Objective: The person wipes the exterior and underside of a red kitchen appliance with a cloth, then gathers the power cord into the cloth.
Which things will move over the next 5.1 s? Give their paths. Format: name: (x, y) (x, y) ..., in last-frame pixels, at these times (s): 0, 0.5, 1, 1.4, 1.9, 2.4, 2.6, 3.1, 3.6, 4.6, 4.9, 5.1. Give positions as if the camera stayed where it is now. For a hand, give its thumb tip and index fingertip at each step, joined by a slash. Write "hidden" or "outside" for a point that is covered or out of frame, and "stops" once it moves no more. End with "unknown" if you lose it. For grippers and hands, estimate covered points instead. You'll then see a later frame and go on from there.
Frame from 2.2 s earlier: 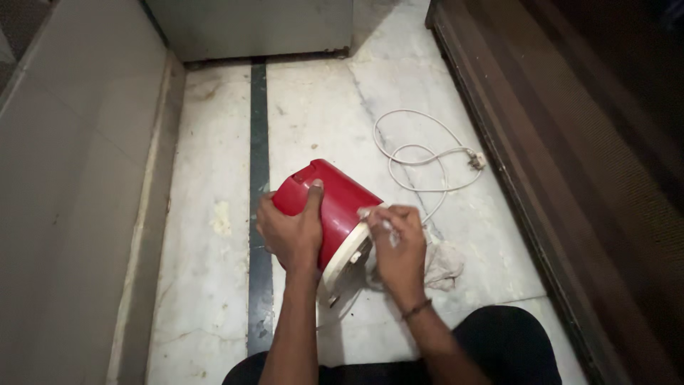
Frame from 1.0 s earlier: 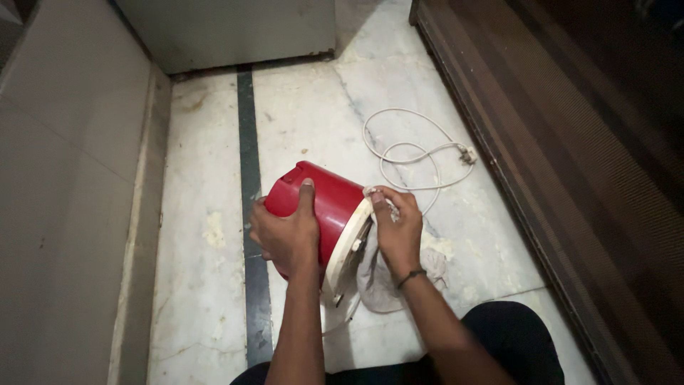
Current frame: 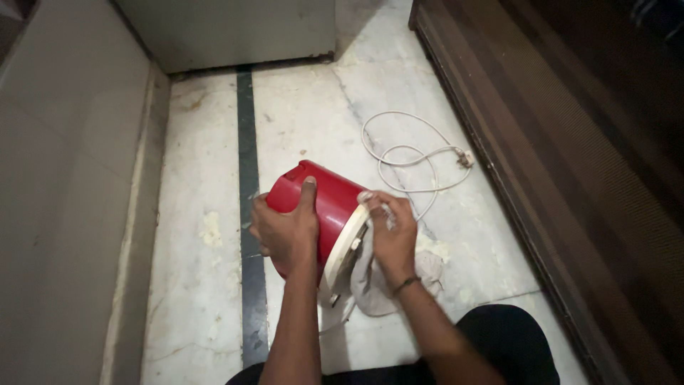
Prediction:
red and white mixer grinder base: (321, 228) (322, 227) (321, 227) (320, 228) (287, 227) (283, 228) (283, 229) (280, 231) (285, 236) (291, 235) stops
white cleaning cloth: (383, 269) (400, 268) (406, 271) (382, 266) (384, 266) (364, 261) (362, 262) (361, 265) (356, 254) (358, 263) (363, 258) (358, 267)
left hand: (313, 183)/(272, 197) (313, 182)/(271, 196) (312, 181)/(271, 196) (311, 184)/(271, 198) (254, 179)/(233, 198) (245, 184)/(238, 198) (246, 183)/(237, 197) (240, 186)/(233, 201) (250, 195)/(235, 214) (266, 195)/(245, 211) stops
right hand: (371, 203)/(370, 197) (365, 214)/(363, 206) (351, 231)/(350, 220) (390, 196)/(385, 192) (332, 246)/(341, 210) (300, 229)/(312, 193) (300, 230)/(314, 192) (296, 232)/(308, 195) (339, 179)/(335, 179) (322, 200)/(328, 196) (329, 192)/(332, 190) (318, 208)/(322, 201)

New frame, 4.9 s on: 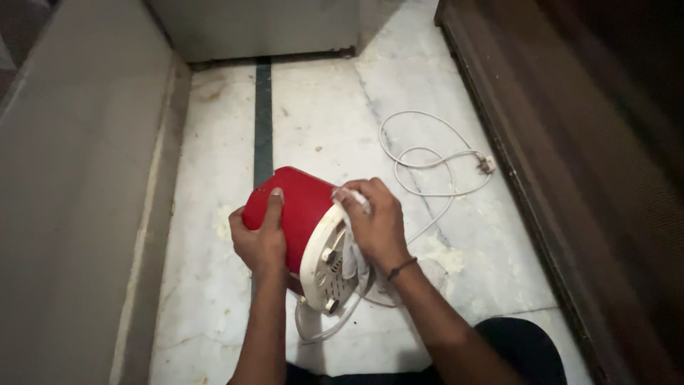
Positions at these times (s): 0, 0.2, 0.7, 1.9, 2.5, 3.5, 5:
white cleaning cloth: (372, 263) (367, 271) (375, 275) (383, 275) (380, 273) (381, 262) (378, 260)
left hand: (277, 191)/(255, 205) (278, 191)/(257, 205) (282, 189)/(260, 202) (283, 187)/(259, 201) (282, 189)/(258, 203) (277, 188)/(258, 201) (335, 228)/(303, 190)
right hand: (340, 193)/(344, 191) (328, 209)/(333, 202) (322, 221)/(327, 212) (322, 222)/(329, 213) (323, 221)/(328, 210) (335, 205)/(336, 199) (340, 192)/(342, 185)

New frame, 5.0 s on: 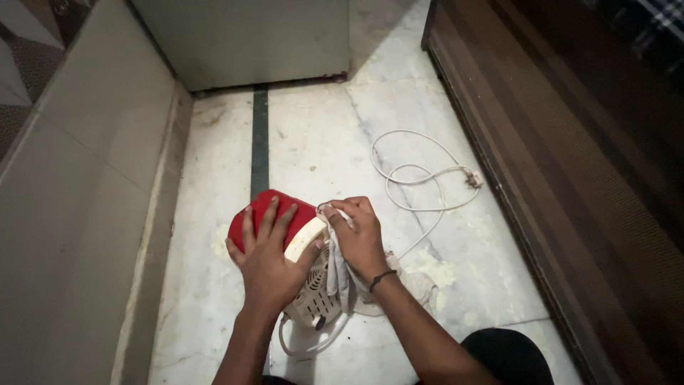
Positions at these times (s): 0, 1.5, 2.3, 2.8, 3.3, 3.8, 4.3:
white cleaning cloth: (366, 276) (381, 275) (359, 280) (355, 281) stops
right hand: (327, 211)/(330, 204) (320, 236)/(318, 223) (318, 217)/(311, 206) (322, 214)/(315, 204) (323, 212)/(320, 202) (325, 209)/(322, 203) (328, 211)/(328, 204)

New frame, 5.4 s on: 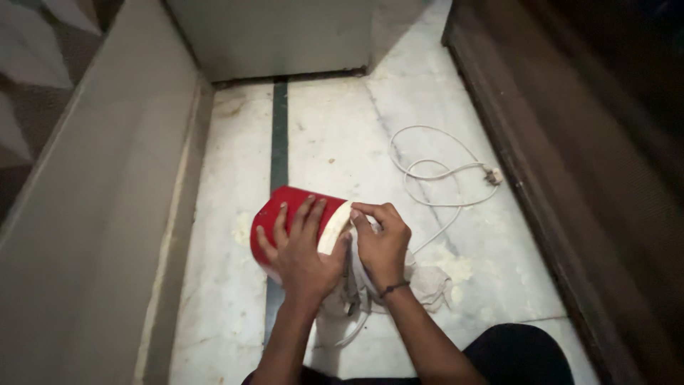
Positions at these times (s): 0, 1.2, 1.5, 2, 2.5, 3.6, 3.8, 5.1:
red and white mixer grinder base: (310, 248) (317, 248) (317, 247) (335, 243) (343, 233) (356, 243) (354, 239) (349, 239)
white cleaning cloth: (387, 278) (399, 289) (396, 286) (408, 267) (419, 251) (534, 253) (466, 268) (388, 275)
left hand: (349, 237)/(322, 200) (345, 247)/(315, 209) (333, 256)/(305, 219) (316, 243)/(290, 217) (311, 236)/(290, 219) (320, 234)/(305, 214) (319, 232)/(306, 212) (328, 232)/(302, 209)
right hand: (356, 214)/(356, 205) (412, 255)/(402, 254) (385, 256)/(377, 256) (406, 240)/(400, 235) (408, 220)/(401, 219) (511, 221)/(508, 211) (425, 237)/(424, 226) (354, 244)/(358, 232)

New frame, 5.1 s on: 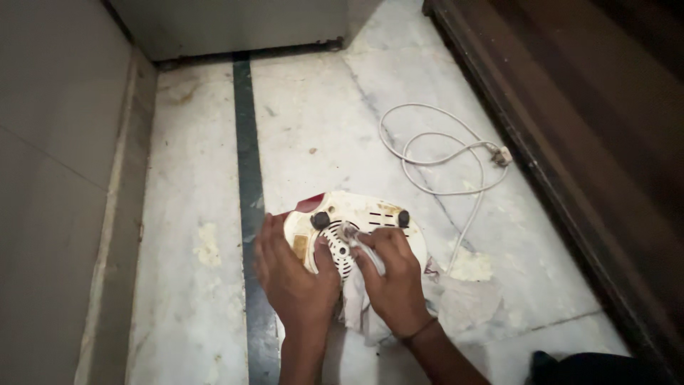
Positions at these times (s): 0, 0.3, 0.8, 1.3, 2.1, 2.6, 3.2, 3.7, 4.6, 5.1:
left hand: (320, 242)/(281, 214) (350, 245)/(286, 212) (351, 244)/(289, 211) (347, 243)/(285, 210) (317, 235)/(286, 212) stops
right hand: (357, 255)/(361, 239) (373, 234)/(372, 217) (377, 230)/(374, 214) (378, 232)/(376, 220) (357, 218)/(359, 210) (359, 215)/(361, 208) (368, 228)/(369, 222) (362, 221)/(365, 211) (348, 202)/(350, 195) (363, 210)/(367, 200)

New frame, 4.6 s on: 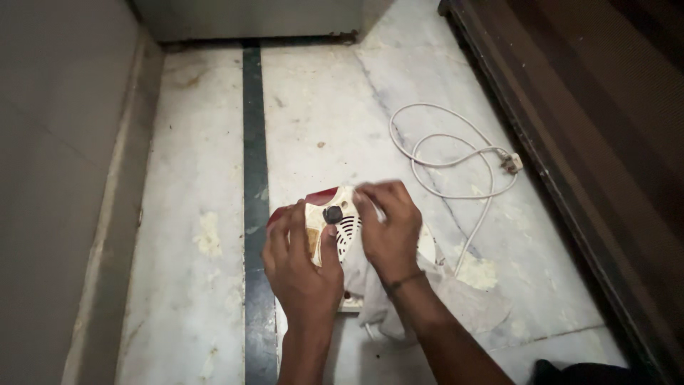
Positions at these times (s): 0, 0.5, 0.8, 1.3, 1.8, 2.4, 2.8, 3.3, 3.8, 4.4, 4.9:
white cleaning cloth: (410, 287) (408, 288) (406, 287) (411, 290) (409, 291) (409, 293) (426, 309) (415, 300) (420, 293) (421, 316) (421, 309)
left hand: (331, 230)/(301, 203) (328, 230)/(298, 204) (328, 228)/(298, 203) (328, 231)/(302, 204) (329, 230)/(301, 202) (333, 230)/(303, 203) (329, 230)/(299, 203) (332, 229)/(302, 203) (335, 228)/(308, 202) (316, 231)/(304, 204) (294, 231)/(290, 208)
right hand: (362, 199)/(364, 192) (377, 208)/(381, 198) (373, 220)/(372, 211) (368, 210)/(365, 195) (372, 211)/(367, 200) (378, 212)/(369, 199) (410, 264)/(407, 250) (384, 230)/(380, 216) (363, 199)/(359, 187) (420, 272)/(418, 260) (426, 266)/(419, 252)

